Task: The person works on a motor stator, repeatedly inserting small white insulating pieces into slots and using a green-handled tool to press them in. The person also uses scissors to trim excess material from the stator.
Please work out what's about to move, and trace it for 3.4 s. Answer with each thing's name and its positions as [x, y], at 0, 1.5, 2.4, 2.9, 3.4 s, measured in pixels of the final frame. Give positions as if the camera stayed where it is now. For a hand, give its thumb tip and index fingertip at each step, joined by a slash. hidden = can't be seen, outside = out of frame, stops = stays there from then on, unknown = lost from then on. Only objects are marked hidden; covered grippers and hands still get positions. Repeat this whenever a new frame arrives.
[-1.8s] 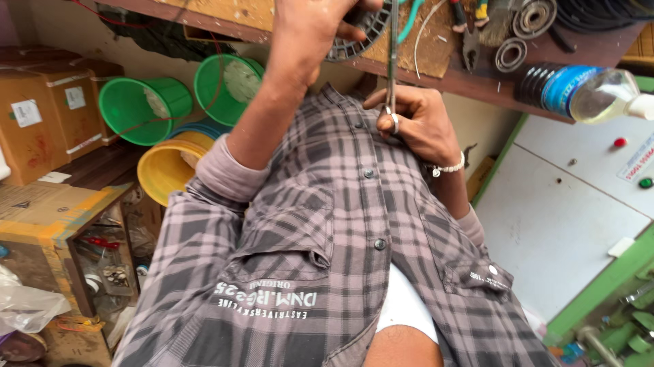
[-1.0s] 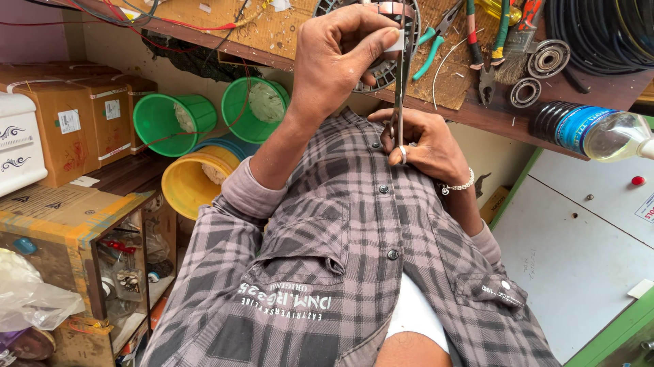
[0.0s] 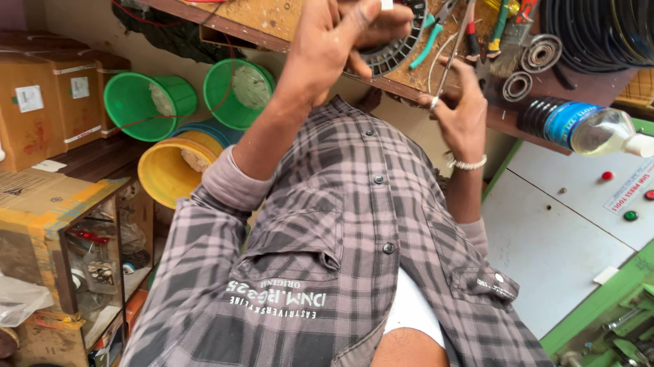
metal scissors: [454, 53] [452, 33] stops
small white insulating piece: [386, 5] [373, 60] [387, 62] [368, 88] [364, 76]
left hand: [372, 2]/outside [370, 59]/[367, 58] [380, 65]/[379, 56] [364, 87]/[363, 84] [357, 81]/[354, 75]
right hand: [422, 100]/[436, 80] [381, 64]/[388, 56] [388, 61]/[396, 52] [367, 87]/[378, 86] [366, 74]/[373, 66]

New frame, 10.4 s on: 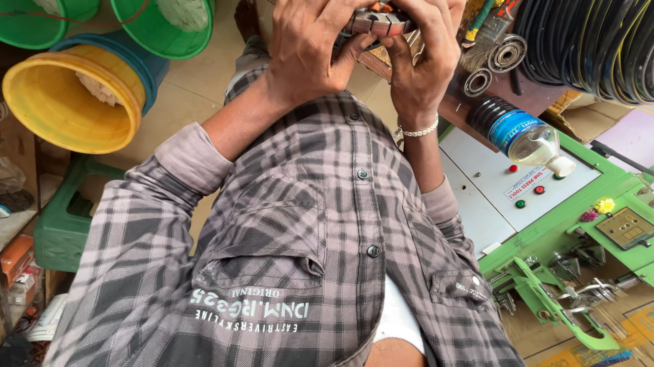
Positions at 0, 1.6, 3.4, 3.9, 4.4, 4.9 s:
motor stator with copper windings: [376, 18] outside outside outside stops
right hand: [376, 32]/[399, 1] outside [454, 40]/[451, 54] [431, 61]/[427, 52] [415, 50]/[408, 43] outside

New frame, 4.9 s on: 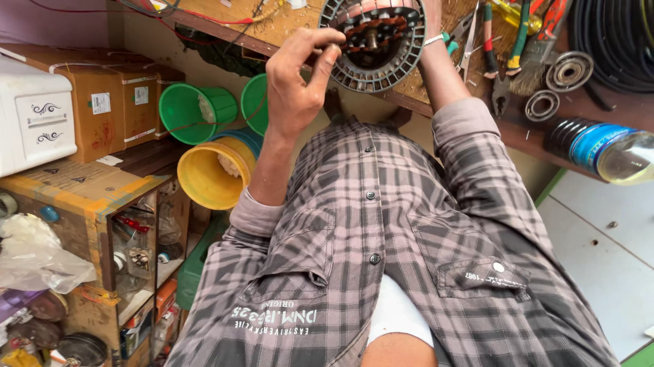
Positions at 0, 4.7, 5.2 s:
motor stator with copper windings: [375, 25] [381, 34] [396, 35]
right hand: [383, 3]/[384, 4] [416, 18]/outside [451, 16]/[486, 8]

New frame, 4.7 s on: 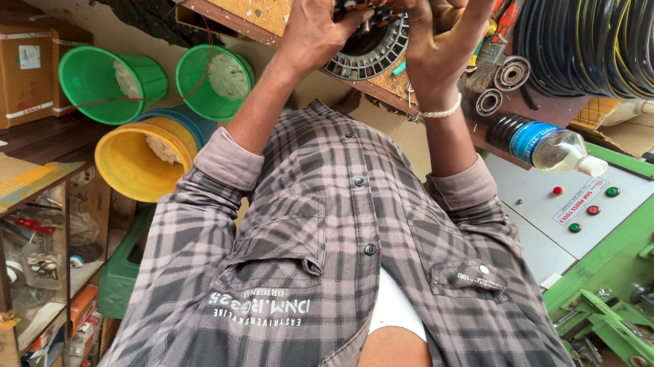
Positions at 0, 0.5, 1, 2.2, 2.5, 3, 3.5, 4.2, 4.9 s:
metal scissors: hidden [420, 59] [420, 59] [420, 59] [420, 59] [420, 59] [420, 59] [437, 100] [444, 99]
motor stator with copper windings: [374, 6] [384, 12] [393, 17] [386, 10] [364, 13] [364, 13] [364, 13] [364, 13] hidden
small white insulating piece: hidden hidden hidden hidden hidden hidden hidden outside [408, 27]
right hand: outside [434, 2]/outside [449, 8]/[456, 2] [403, 28]/[418, 2] [425, 80]/[424, 71] [421, 88]/[415, 84] [419, 79]/[418, 76] [421, 129]/[451, 106] [395, 153]/[394, 116]

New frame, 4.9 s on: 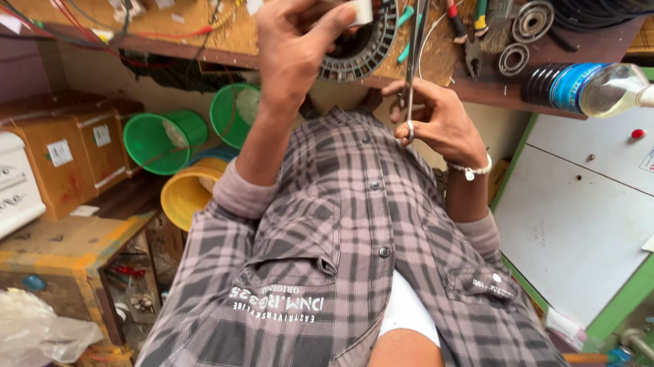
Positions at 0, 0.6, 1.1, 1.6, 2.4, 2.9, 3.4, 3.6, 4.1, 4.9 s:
metal scissors: [413, 63] [376, 77] [373, 79] [412, 73] [382, 76] [372, 79] [422, 62] [438, 47] [414, 30] [414, 30]
small white insulating piece: [363, 11] [370, 32] [363, 38] [364, 35] [365, 30] [364, 34] [334, 43] [323, 46] [348, 67] [353, 68]
left hand: [347, 14]/[346, 2] [359, 21]/[354, 37] [353, 31]/[350, 36] unknown
right hand: [394, 131]/[388, 97] [369, 139]/[355, 108] [368, 139]/[358, 107] [381, 119]/[384, 94] [365, 140]/[358, 97] [361, 149]/[353, 107] [403, 101]/[409, 73] [431, 64]/[448, 55] [354, 68]/[356, 49] [356, 65]/[360, 59]

